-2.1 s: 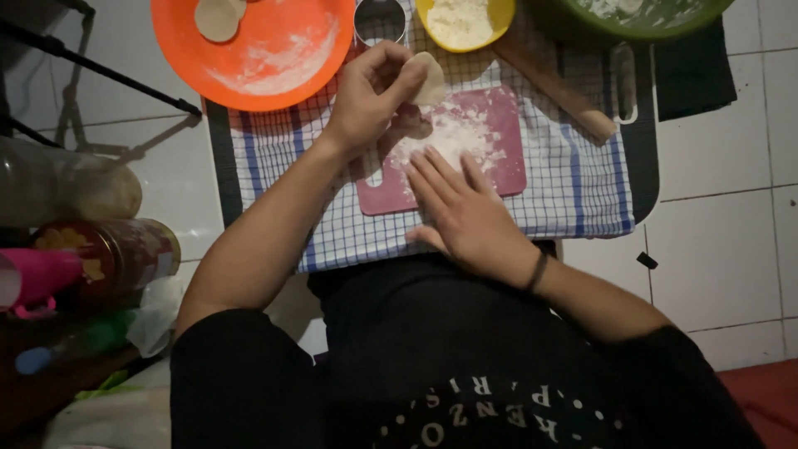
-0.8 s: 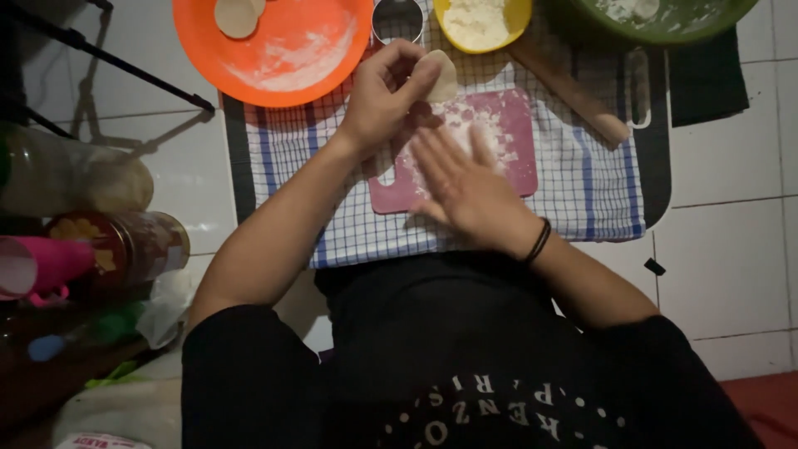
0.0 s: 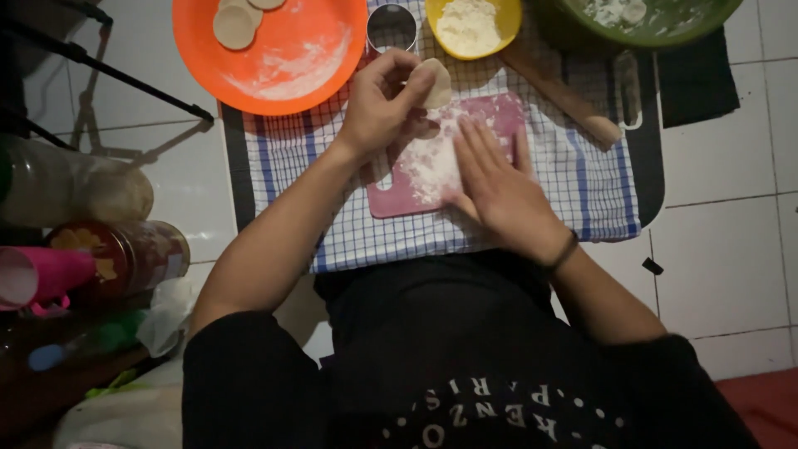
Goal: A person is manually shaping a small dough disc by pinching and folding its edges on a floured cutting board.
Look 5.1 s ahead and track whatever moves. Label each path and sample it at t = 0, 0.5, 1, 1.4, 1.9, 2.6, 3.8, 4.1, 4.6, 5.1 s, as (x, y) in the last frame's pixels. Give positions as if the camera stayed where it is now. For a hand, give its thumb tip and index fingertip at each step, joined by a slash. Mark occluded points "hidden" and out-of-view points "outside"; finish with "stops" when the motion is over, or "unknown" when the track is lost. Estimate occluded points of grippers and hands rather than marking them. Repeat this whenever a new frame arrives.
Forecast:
small round dough disc: (434, 84) (443, 85) (446, 89) (443, 94) (446, 91) (447, 89) (459, 108) (458, 109) (459, 93) (448, 103)
left hand: (428, 76)/(427, 75) (437, 78)/(434, 76) (441, 84)/(439, 82) (437, 86)/(435, 85) (440, 84)/(437, 82) (443, 82)/(442, 84) (453, 96)/(452, 97) (466, 98)/(468, 94) (443, 84)/(448, 69) (450, 90)/(447, 84)
right hand: (447, 197)/(460, 134) (413, 198)/(421, 135) (417, 229)/(417, 163) (477, 215)/(497, 152) (411, 230)/(414, 163) (417, 238)/(420, 168) (469, 129)/(482, 83) (463, 111)/(464, 96) (463, 82)/(464, 73) (448, 94)/(448, 91)

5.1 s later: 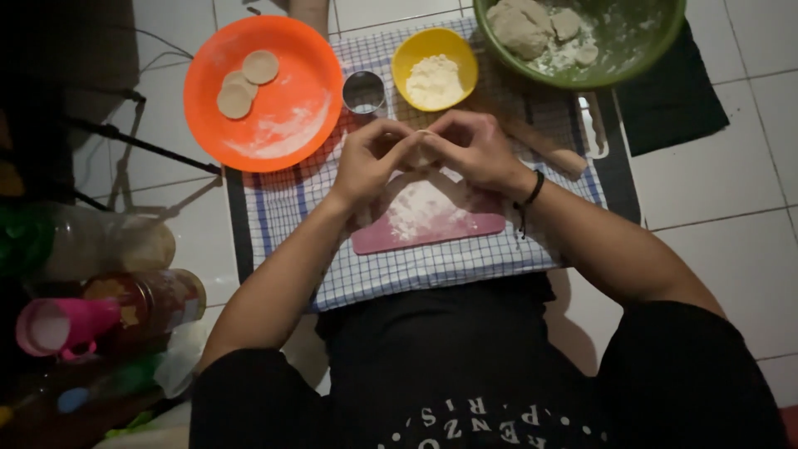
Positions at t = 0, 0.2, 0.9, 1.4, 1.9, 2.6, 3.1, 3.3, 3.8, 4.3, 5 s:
left hand: (420, 137)/(418, 131) (418, 136)/(415, 136) (418, 136)/(418, 133) (425, 144)/(424, 146) (431, 151)/(425, 148) (429, 149)/(426, 147) (424, 143)/(424, 141) (423, 138)/(423, 137) (431, 147)/(421, 159) (425, 140)/(412, 165) (424, 145)/(416, 168)
right hand: (422, 139)/(423, 137) (419, 162)/(417, 114) (422, 145)/(419, 111) (419, 161)/(406, 120) (426, 162)/(404, 122) (422, 158)/(404, 117) (417, 165)/(404, 122) (420, 159)/(411, 122) (420, 162)/(415, 137) (425, 151)/(412, 126) (425, 155)/(414, 134)

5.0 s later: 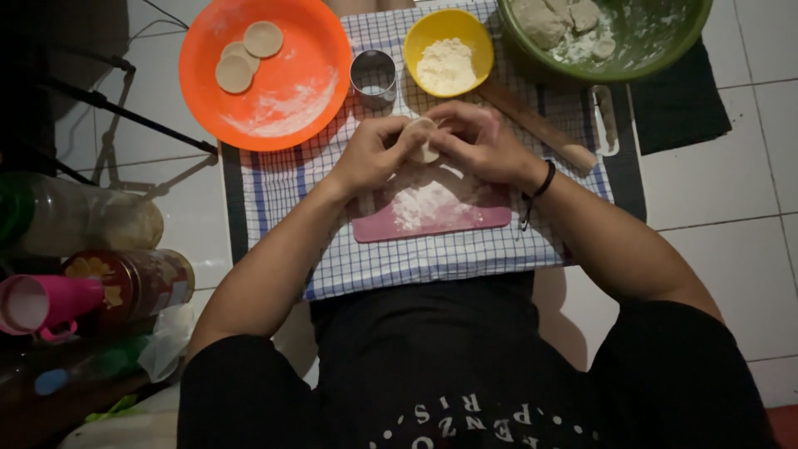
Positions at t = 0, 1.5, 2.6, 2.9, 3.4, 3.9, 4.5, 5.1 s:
left hand: (431, 130)/(421, 153) (437, 161)/(427, 164) (430, 165)/(415, 173) (436, 151)/(422, 165) (430, 128)/(420, 142) (423, 130)/(418, 122) (420, 130)/(415, 129) (425, 138)/(421, 147)
right hand: (430, 141)/(419, 118) (439, 132)/(444, 138) (429, 151)/(433, 151) (433, 135)/(429, 135) (428, 140)/(432, 131) (422, 147)/(433, 156) (423, 151)/(436, 163) (429, 150)/(441, 167)

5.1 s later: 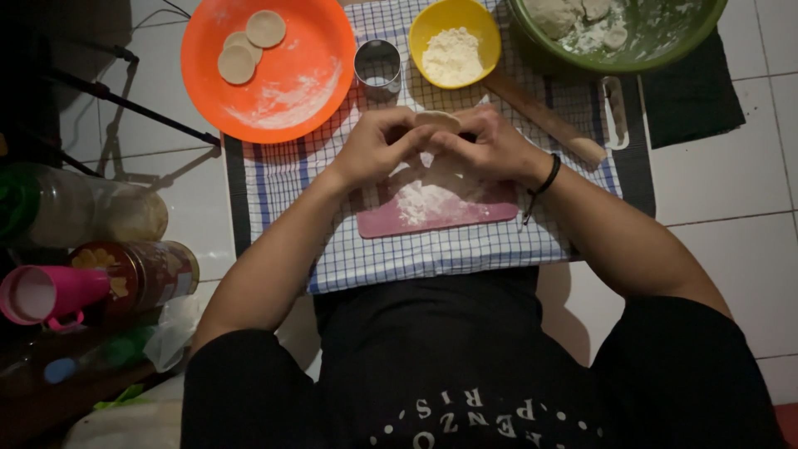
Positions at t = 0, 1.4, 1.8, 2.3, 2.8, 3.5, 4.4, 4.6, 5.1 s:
left hand: (429, 128)/(426, 138) (428, 120)/(429, 135) (429, 126)/(430, 130) (431, 121)/(434, 118) (432, 143)/(436, 98) (427, 130)/(429, 121) (434, 130)/(435, 100) (434, 130)/(437, 106) (430, 125)/(435, 110)
right hand: (433, 141)/(445, 158) (437, 139)/(461, 160) (440, 130)/(471, 158) (434, 150)/(451, 161) (435, 154)/(445, 160) (438, 150)/(435, 121) (434, 129)/(436, 129) (438, 126)/(440, 129) (433, 121)/(436, 133)

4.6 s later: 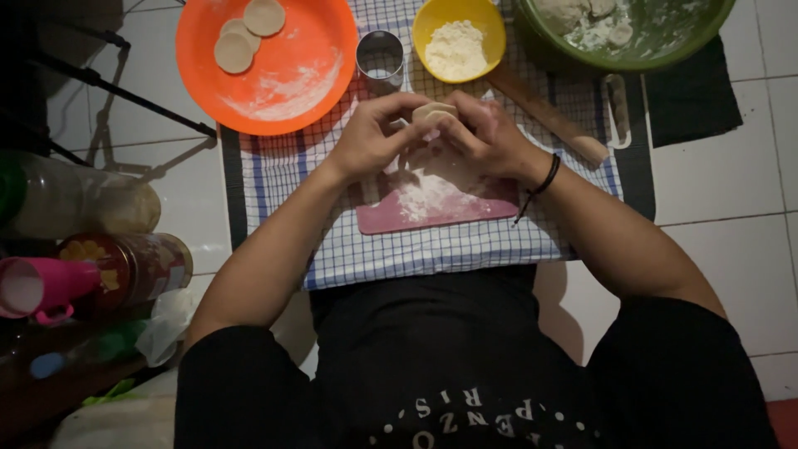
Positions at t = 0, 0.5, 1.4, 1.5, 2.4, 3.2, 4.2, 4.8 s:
small round dough disc: (434, 115) (432, 112) (429, 127) (432, 131) (437, 128) (438, 135) (437, 152) (433, 138)
left hand: (435, 123)/(439, 99) (432, 119)/(437, 103) (429, 131)/(416, 154) (430, 128)/(415, 158) (429, 126)/(422, 155) (432, 133)/(427, 150) (437, 170)/(420, 171) (439, 160)/(432, 153)
right hand: (440, 120)/(441, 123) (434, 114)/(437, 127) (439, 125)/(456, 148) (439, 131)/(456, 154) (434, 141)/(465, 160) (430, 154)/(463, 161) (430, 156)/(458, 173) (438, 136)/(472, 165)

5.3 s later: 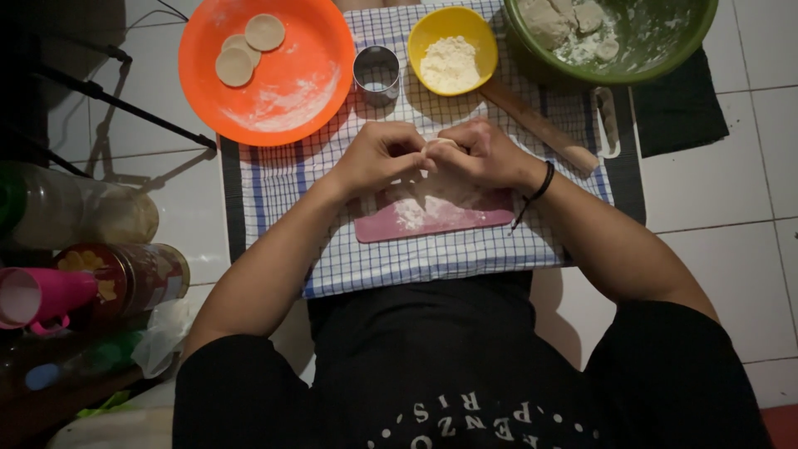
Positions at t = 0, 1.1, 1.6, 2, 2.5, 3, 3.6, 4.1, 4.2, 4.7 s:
small round dough disc: (440, 147) (435, 151) (438, 145) (431, 137) stops
right hand: (431, 150)/(459, 169) (430, 151)/(445, 172) (433, 148)/(439, 165) (432, 145)/(457, 168) (436, 137)/(459, 167) (431, 140)/(464, 159) (427, 140)/(466, 157) (435, 136)/(464, 161) (434, 139)/(461, 162) (433, 140)/(460, 166)

